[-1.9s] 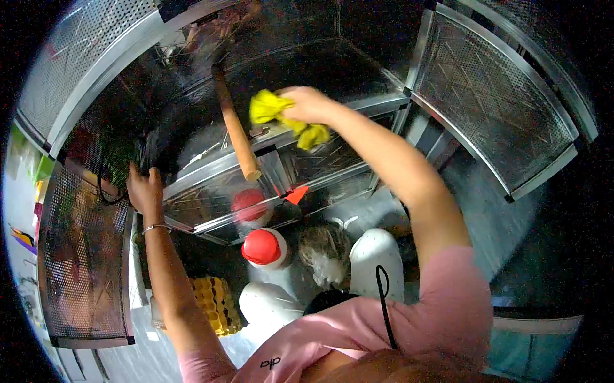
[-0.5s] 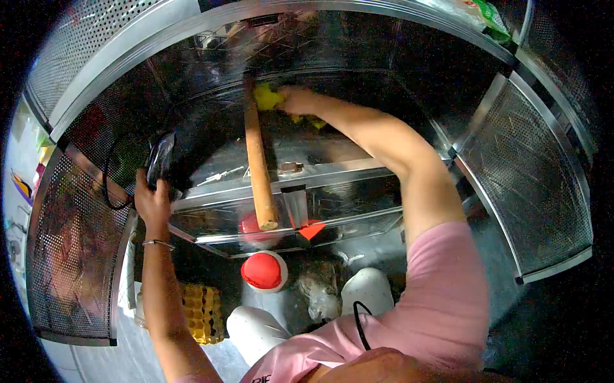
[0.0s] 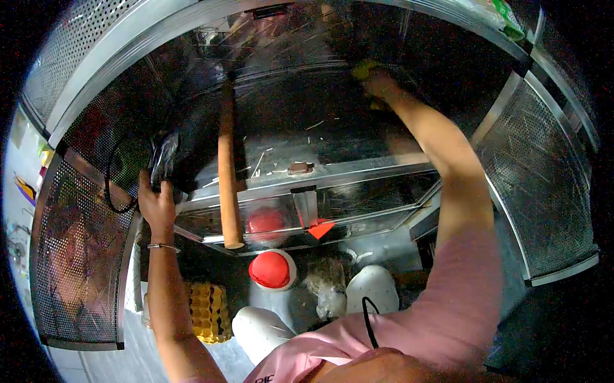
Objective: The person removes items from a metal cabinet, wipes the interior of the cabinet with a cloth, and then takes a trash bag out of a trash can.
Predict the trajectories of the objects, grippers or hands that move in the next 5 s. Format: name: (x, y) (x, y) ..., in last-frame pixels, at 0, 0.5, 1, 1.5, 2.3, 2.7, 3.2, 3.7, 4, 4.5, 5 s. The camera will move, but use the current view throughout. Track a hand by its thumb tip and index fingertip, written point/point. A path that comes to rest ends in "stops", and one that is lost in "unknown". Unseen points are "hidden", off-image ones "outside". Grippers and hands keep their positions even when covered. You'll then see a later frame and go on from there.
yellow cloth: (366, 73) (371, 54) (375, 95) (425, 96) (386, 123) (441, 113) (404, 131) (357, 142) (397, 117) (306, 146) (357, 115)
right hand: (362, 79)/(359, 72) (378, 65)/(376, 55) (384, 106)/(379, 86) (424, 106)/(433, 103) (396, 120)/(396, 110) (442, 133)/(446, 127) (401, 137)/(407, 127) (356, 137)/(353, 130) (371, 95)/(379, 86) (323, 158)/(313, 148) (348, 106)/(347, 94)

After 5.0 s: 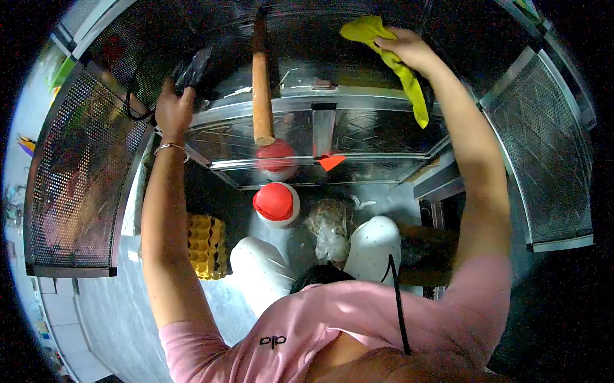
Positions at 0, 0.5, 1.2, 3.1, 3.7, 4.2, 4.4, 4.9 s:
yellow cloth: (382, 48) (264, 78) (245, 28) (217, 35) (298, 25) (334, 36) (272, 47) (281, 50)
wooden rolling pin: (261, 82) (261, 82) (237, 118) (245, 111) (232, 112) (232, 112) (232, 112) (224, 113)
right hand: (375, 38)/(374, 30) (286, 84)/(276, 73) (247, 33)/(248, 27) (228, 42)/(226, 35) (288, 34)/(294, 26) (310, 26)/(306, 15) (267, 61)/(277, 46) (252, 139)/(213, 135)

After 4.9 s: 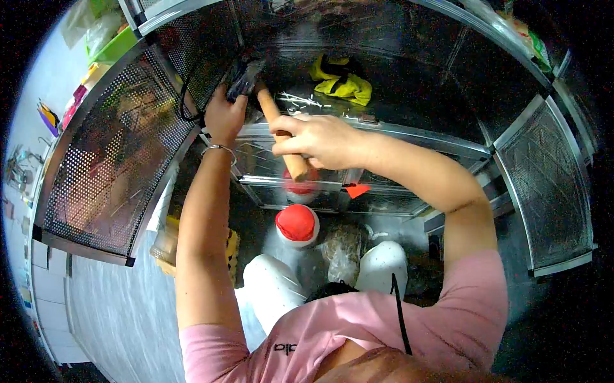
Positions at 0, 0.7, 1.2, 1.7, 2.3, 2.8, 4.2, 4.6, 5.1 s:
yellow cloth: (342, 83) (342, 83) (320, 75) (263, 59) (218, 78) (241, 107) (217, 201) (320, 103) (196, 190)
wooden rolling pin: (278, 129) (352, 48) (364, 55) stops
black power cord in a clear plastic bag: (244, 79) (240, 79) (233, 80) (223, 82) (224, 84) (201, 196) (202, 272) (196, 287) (200, 272)
left hand: (242, 93)/(228, 83) (239, 94)/(226, 87) (235, 96)/(224, 88) (224, 100)/(215, 94) (226, 97)/(216, 91) (209, 216)/(198, 189) (207, 288)/(197, 269) (202, 298)/(190, 282) (207, 284)/(194, 267)
right hand: (310, 156)/(277, 146) (421, 55)/(415, 53) (317, 91)/(322, 66) (264, 55)/(265, 48) (233, 71)/(230, 67) (254, 97)/(238, 92) (224, 192)/(212, 189) (314, 103)/(322, 86) (195, 201)/(186, 184)

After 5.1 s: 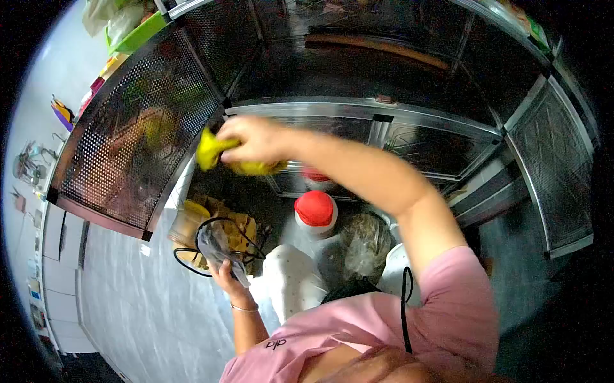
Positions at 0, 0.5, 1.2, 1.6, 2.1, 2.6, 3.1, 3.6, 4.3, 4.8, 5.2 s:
yellow cloth: (223, 153) (247, 99) (244, 98) (236, 88) (263, 85) (298, 89) (419, 74) (275, 90) (390, 59) (463, 94) (398, 71)
black power cord in a clear plastic bag: (219, 248) (214, 252) (211, 269) (210, 266) (212, 259) (225, 248) (215, 255) (222, 247) (223, 244) (219, 246) (233, 240)
left hand: (225, 259)/(213, 243) (220, 267)/(210, 254) (220, 281)/(211, 267) (217, 276)/(207, 262) (221, 270)/(212, 256) (232, 261)/(220, 243) (221, 267)/(208, 251) (228, 262)/(215, 243) (230, 261)/(216, 240) (227, 262)/(214, 243) (239, 255)/(229, 236)
right hand: (220, 168)/(211, 152) (250, 105)/(252, 94) (242, 95)/(235, 89) (241, 85)/(236, 72) (265, 84)/(262, 79) (309, 101)/(300, 93) (423, 67)/(425, 63) (276, 87)/(272, 79) (375, 53)/(376, 39) (460, 88)/(453, 78) (402, 82)/(403, 70)

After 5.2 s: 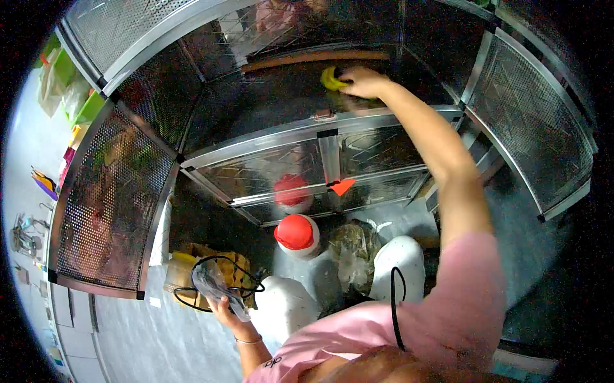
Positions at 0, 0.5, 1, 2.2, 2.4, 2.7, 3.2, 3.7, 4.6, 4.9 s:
yellow cloth: (334, 79) (396, 78) (408, 120) (370, 74) (298, 77) (288, 97) (224, 103) (240, 125) (329, 71) (329, 71)
black power cord in a clear plastic bag: (214, 283) (209, 287) (214, 280) (209, 286) (211, 282) (219, 270) (207, 307) (203, 297) (215, 292) (209, 300)
left hand: (222, 296)/(210, 281) (218, 301)/(204, 286) (221, 293)/(208, 277) (219, 300)/(204, 284) (221, 298)/(207, 279) (227, 286)/(213, 263) (216, 317)/(202, 302) (212, 309)/(200, 292) (223, 305)/(213, 291) (219, 314)/(208, 300)
right hand: (340, 89)/(340, 76) (397, 84)/(401, 71) (418, 91)/(402, 92) (357, 73)/(362, 69) (286, 85)/(286, 80) (285, 101)/(280, 96) (226, 113)/(231, 112) (234, 116)/(228, 114) (216, 114)/(224, 99) (288, 48)/(293, 38)

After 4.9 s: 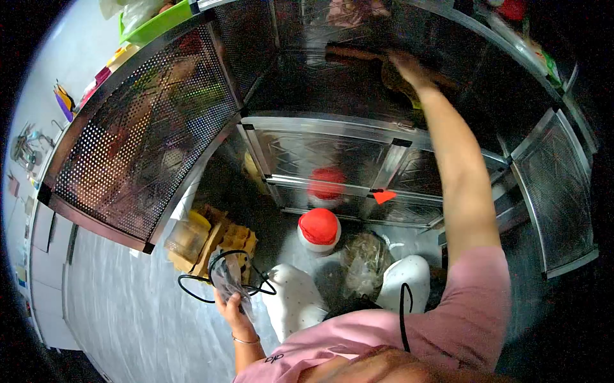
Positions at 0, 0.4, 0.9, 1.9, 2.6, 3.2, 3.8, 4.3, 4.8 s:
yellow cloth: (396, 80) (396, 80) (396, 80) (396, 80) (396, 80) (396, 80) (396, 80) (403, 84) (451, 96)
black power cord in a clear plastic bag: (228, 275) (238, 256) (227, 184) (285, 48) (284, 21) (280, 58) (300, 65) stops
left hand: (236, 293)/(224, 274) (241, 275)/(227, 254) (251, 219)/(250, 194) (286, 48)/(298, 44) (271, 2)/outside (291, 49)/(287, 55) (340, 89)/(326, 75) (338, 99)/(330, 87) (335, 100)/(328, 88)
right hand: (388, 51)/(391, 43) (440, 94)/(450, 87) (445, 94)/(452, 85) (447, 99)/(448, 93) (450, 97)/(452, 91) (450, 97)/(451, 93) (449, 91)/(451, 84) (414, 85)/(424, 64) (466, 109)/(466, 101)

